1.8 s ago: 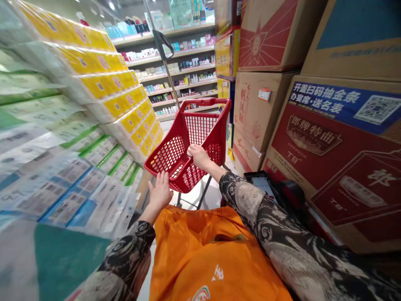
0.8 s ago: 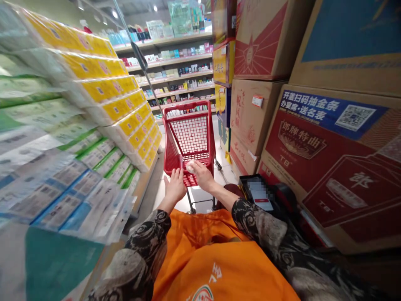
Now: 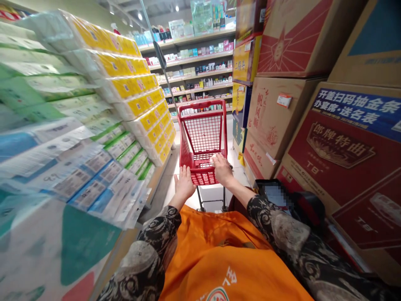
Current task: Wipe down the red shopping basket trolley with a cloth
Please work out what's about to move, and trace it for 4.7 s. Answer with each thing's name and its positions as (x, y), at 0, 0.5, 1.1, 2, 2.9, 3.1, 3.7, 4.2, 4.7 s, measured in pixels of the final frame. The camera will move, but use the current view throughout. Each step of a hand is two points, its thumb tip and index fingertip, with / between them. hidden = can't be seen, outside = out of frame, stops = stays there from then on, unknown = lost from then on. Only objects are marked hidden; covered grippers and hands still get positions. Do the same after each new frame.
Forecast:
small white cloth: (214, 161) (216, 161) (214, 162) (208, 165) (203, 163) (189, 164) (195, 164) (211, 160) (210, 158)
right hand: (216, 165)/(210, 158) (221, 169)/(215, 160) (219, 169)/(212, 161) (212, 170)/(205, 163) (207, 168)/(200, 162) (191, 171)/(185, 166) (199, 171)/(192, 165) (212, 165)/(208, 161) (210, 161)/(207, 157)

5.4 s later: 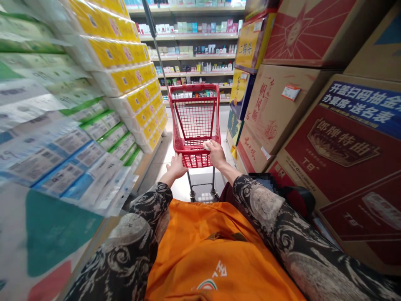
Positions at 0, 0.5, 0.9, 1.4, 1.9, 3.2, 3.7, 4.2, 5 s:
small white cloth: (207, 145) (182, 173) (177, 157) (190, 156) (195, 159) (209, 166) (192, 164) (183, 164) (184, 165)
left hand: (189, 168)/(185, 154) (186, 171)/(190, 170) (180, 183)/(172, 171) (189, 184)/(185, 166) (195, 184)/(192, 167) (203, 179)/(203, 163) (189, 180)/(188, 163) (179, 181)/(177, 165) (182, 179)/(180, 163)
right hand: (211, 148)/(206, 143) (186, 184)/(179, 171) (183, 164)/(173, 161) (196, 165)/(186, 159) (203, 167)/(194, 161) (214, 173)/(206, 166) (199, 172)/(189, 166) (190, 171)/(180, 168) (190, 172)/(180, 168)

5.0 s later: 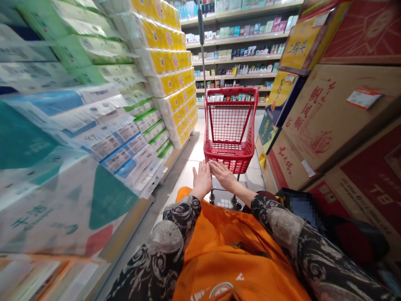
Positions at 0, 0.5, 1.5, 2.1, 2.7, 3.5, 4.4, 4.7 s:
red shopping basket trolley: (229, 135) (229, 135) (231, 141) (227, 141) (221, 141) (220, 146) (231, 150) (241, 148)
small white cloth: (212, 165) (228, 157) (234, 157) (253, 153) (258, 154) (249, 148) (258, 148) (217, 138)
left hand: (208, 179)/(207, 163) (216, 177)/(217, 160) (218, 171)/(222, 160) (228, 175)/(232, 159) (219, 162)/(223, 145) (218, 162)/(223, 145) (209, 156)/(210, 140) (206, 151)/(204, 135)
right hand: (217, 173)/(207, 167) (234, 167)/(225, 159) (236, 165)/(229, 157) (258, 160)/(250, 151) (261, 159)/(253, 152) (254, 155)/(248, 145) (263, 155)/(262, 145) (222, 147)/(219, 136)

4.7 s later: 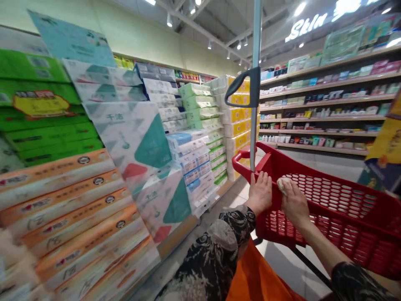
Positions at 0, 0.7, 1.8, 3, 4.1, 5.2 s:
red shopping basket trolley: (316, 205) (312, 203) (304, 203) (308, 203) (306, 201) (305, 200)
small white cloth: (283, 184) (264, 170) (249, 156) (252, 183) (287, 193) (343, 234)
left hand: (269, 194)/(269, 177) (257, 187)/(261, 172) (240, 185)/(236, 167) (242, 202)/(238, 184) (270, 218)/(271, 197) (328, 247)/(341, 231)
right hand: (288, 195)/(286, 183) (262, 177)/(261, 168) (254, 163)/(244, 158) (254, 192)/(244, 185) (292, 207)/(283, 194) (355, 249)/(341, 229)

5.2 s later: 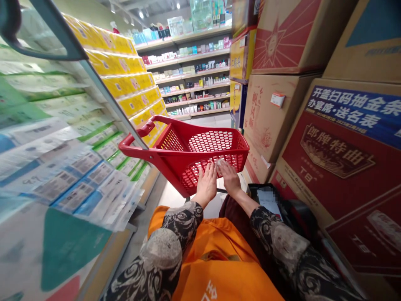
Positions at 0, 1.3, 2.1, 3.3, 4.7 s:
small white cloth: (219, 167) (227, 157) (207, 172) (171, 163) (186, 151)
left hand: (212, 181)/(217, 167) (219, 171)/(220, 157) (200, 176)/(200, 162) (160, 179)/(160, 163) (156, 166)/(156, 150)
right hand: (225, 172)/(218, 164) (230, 164)/(226, 154) (212, 176)/(205, 170) (179, 170)/(168, 165) (191, 159)/(182, 149)

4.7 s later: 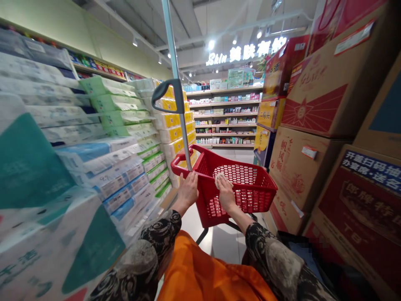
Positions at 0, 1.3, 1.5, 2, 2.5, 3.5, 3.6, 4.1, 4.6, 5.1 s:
red shopping basket trolley: (227, 186) (220, 184) (218, 184) (215, 187) (215, 182) (221, 183) (222, 184) (227, 183) stops
small white cloth: (219, 180) (206, 117) (205, 141) (206, 158) (213, 171) (238, 168) (230, 168) (245, 167) (245, 165) (237, 164)
left hand: (195, 188)/(197, 174) (205, 186)/(203, 170) (205, 176)/(198, 159) (203, 178)/(197, 163) (216, 190)/(210, 167) (219, 176)/(210, 166) (223, 178)/(213, 167) (223, 181)/(217, 167) (213, 184)/(210, 169) (206, 185)/(203, 169)
right hand: (222, 189)/(215, 177) (212, 132)/(202, 118) (213, 152)/(200, 144) (212, 166)/(200, 160) (219, 179)/(209, 170) (237, 173)/(232, 167) (232, 175)/(226, 168) (249, 175)/(243, 166) (243, 175)/(239, 166) (236, 174)/(231, 167)

